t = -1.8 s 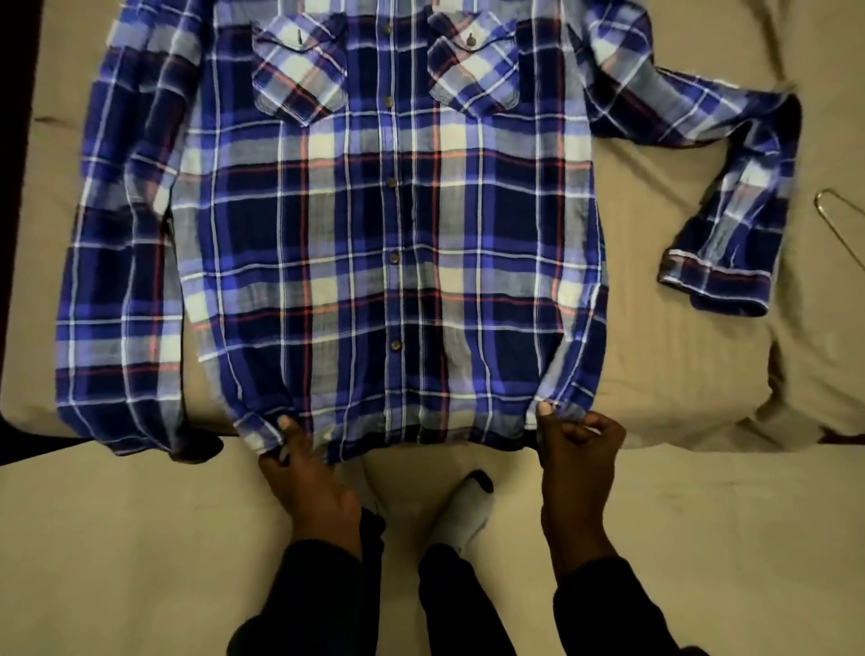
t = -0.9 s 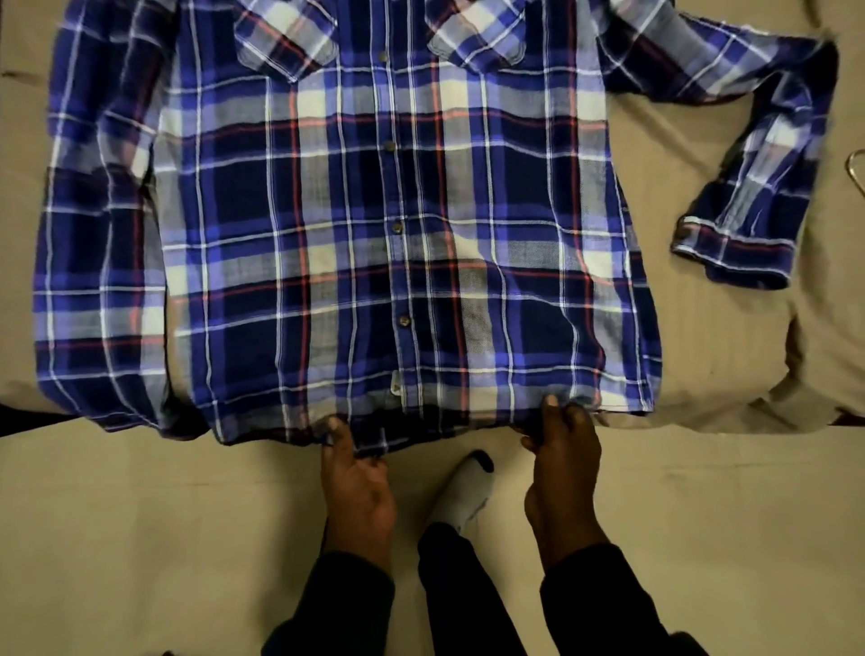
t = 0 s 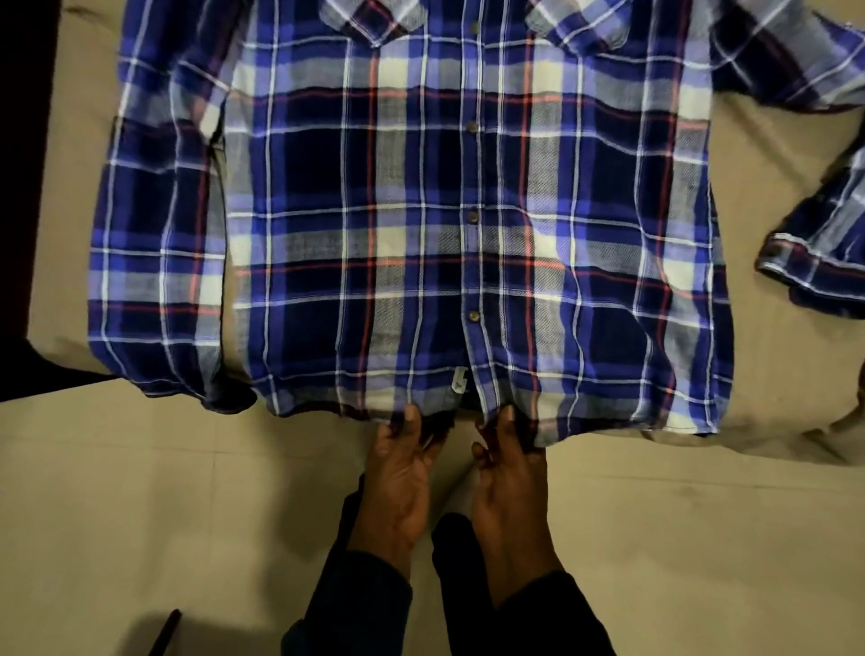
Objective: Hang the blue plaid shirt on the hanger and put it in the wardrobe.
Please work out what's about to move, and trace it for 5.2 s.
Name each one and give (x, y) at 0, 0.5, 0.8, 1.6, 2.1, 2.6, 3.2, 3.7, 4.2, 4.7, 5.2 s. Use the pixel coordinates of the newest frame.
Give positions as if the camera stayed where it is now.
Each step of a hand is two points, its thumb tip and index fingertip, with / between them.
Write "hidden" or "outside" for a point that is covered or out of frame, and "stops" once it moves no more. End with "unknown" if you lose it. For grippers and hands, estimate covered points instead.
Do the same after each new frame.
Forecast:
blue plaid shirt: (472, 142) (471, 149) (471, 149) (530, 88) (658, 63) (634, 78) (473, 97) (473, 97) (479, 79) (474, 26) (470, 90)
left hand: (416, 405)/(411, 389) (448, 433)/(467, 454) (492, 395)/(490, 429) (851, 163)/(815, 181) outside outside (758, 71)/(761, 86) outside outside outside outside
right hand: (507, 414)/(507, 395) (478, 439)/(477, 452) (544, 431)/(547, 443) outside outside outside outside outside outside outside outside

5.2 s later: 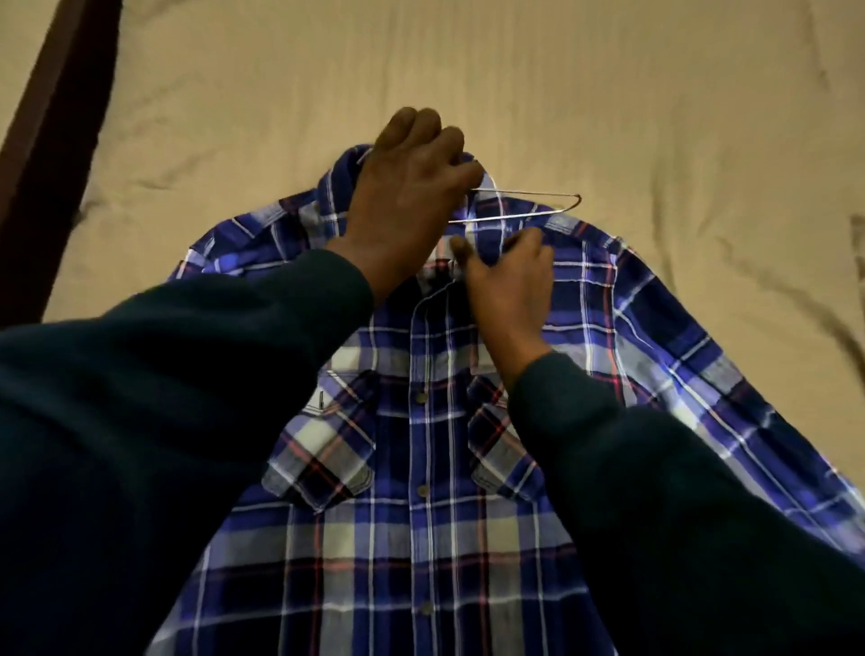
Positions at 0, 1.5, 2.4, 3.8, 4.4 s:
blue plaid shirt: (423, 494) (443, 488) (430, 495) (442, 476) (441, 457)
metal wire hanger: (473, 203) (383, 202) (383, 202) (383, 202) (344, 178)
left hand: (450, 179)/(450, 175) (402, 256)/(400, 258) (408, 245)/(417, 246) (411, 254)/(393, 252) (407, 241)/(377, 233)
right hand: (457, 237)/(510, 243) (420, 255)/(445, 269) (432, 252)/(427, 257) (425, 196)/(419, 181) (344, 173)/(349, 170)

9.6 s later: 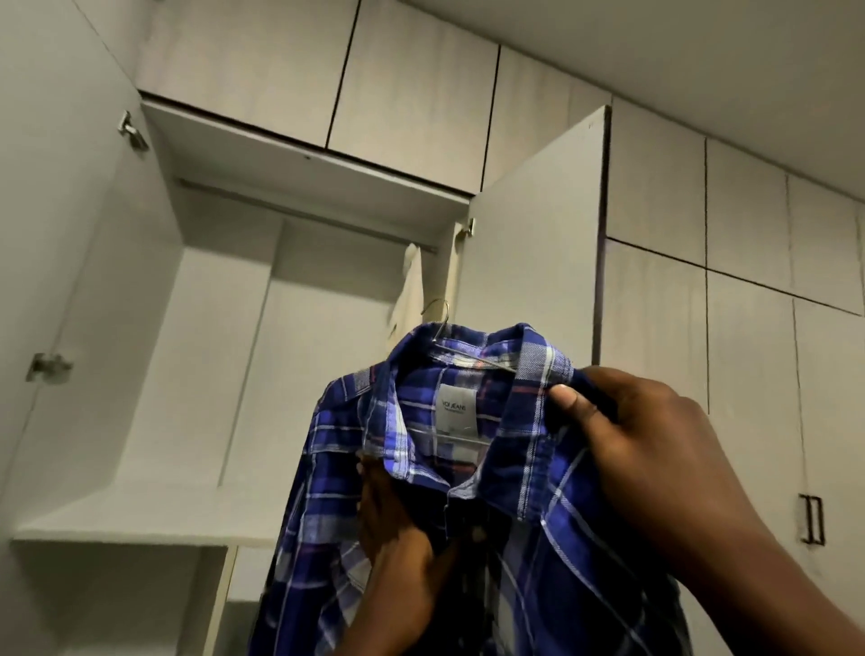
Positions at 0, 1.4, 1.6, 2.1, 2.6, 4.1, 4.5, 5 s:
blue plaid shirt: (480, 568) (388, 347) (395, 344) (414, 334) (424, 324) (406, 352) stops
metal wire hanger: (457, 356) (367, 266) (378, 265) (390, 259) (396, 252) stops
left hand: (474, 539)/(372, 458) (375, 303)/(377, 313) (384, 299)/(381, 305) (395, 287)/(398, 288) (401, 277)/(406, 273) (383, 354)/(383, 336) (379, 348)/(379, 329) (375, 372)/(379, 358)
right hand: (552, 387)/(545, 415) (387, 271)/(390, 272) (394, 266)/(399, 266) (401, 259)/(407, 258) (406, 252)/(413, 247) (410, 332)/(419, 324) (385, 322)/(392, 301) (391, 381)/(383, 355)

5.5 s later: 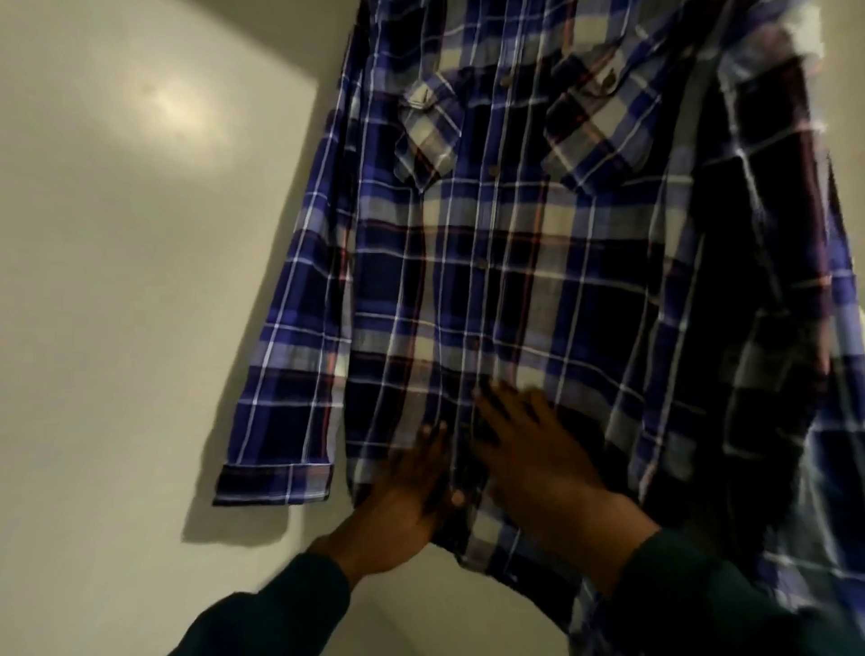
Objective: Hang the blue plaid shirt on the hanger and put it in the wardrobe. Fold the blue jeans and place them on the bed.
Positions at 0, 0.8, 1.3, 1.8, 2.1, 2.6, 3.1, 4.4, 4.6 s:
blue plaid shirt: (500, 257) (483, 259) (517, 262) (504, 264) (504, 264) (491, 318) (424, 488) hidden hidden
left hand: (460, 494)/(459, 432) (347, 404)/(369, 408) (312, 422)/(308, 413) (474, 479)/(471, 425) (485, 557)/(490, 512) outside outside unknown
right hand: (480, 470)/(462, 415) (482, 452)/(497, 402) (645, 522)/(617, 443) (523, 492)/(536, 416) (587, 553)/(573, 510) outside outside unknown

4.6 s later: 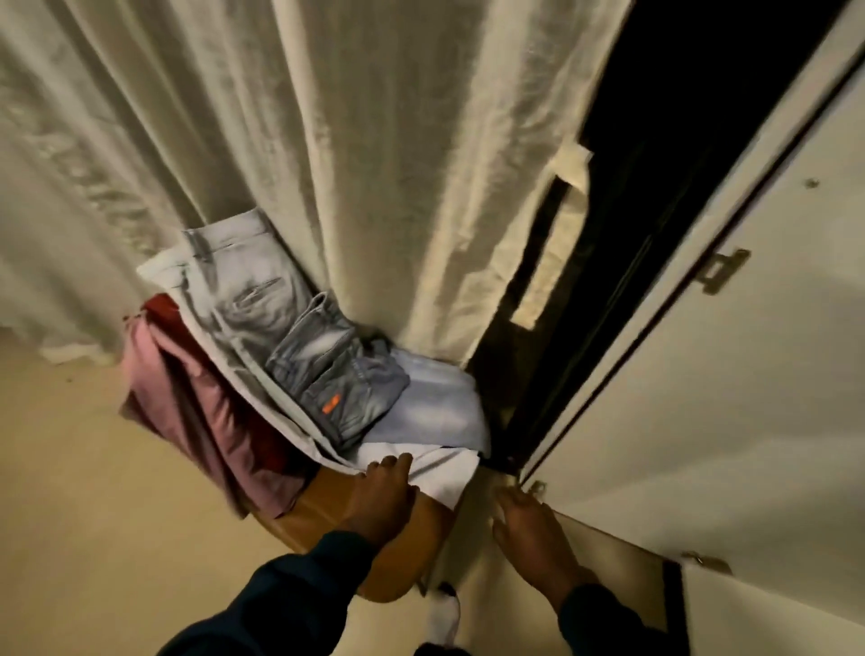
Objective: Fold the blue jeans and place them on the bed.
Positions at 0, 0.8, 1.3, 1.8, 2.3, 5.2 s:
light blue jeans: (365, 390) (365, 390) (377, 395) (363, 379) (449, 294) hidden
left hand: (413, 485)/(409, 456) (286, 363)/(280, 348) (301, 359)/(294, 372) (347, 299)/(360, 307) (344, 310)/(313, 263) unknown
right hand: (493, 518)/(491, 488) (357, 392)/(351, 376) (338, 398)/(347, 377) (359, 340)/(376, 303) (494, 75)/(504, 84) unknown

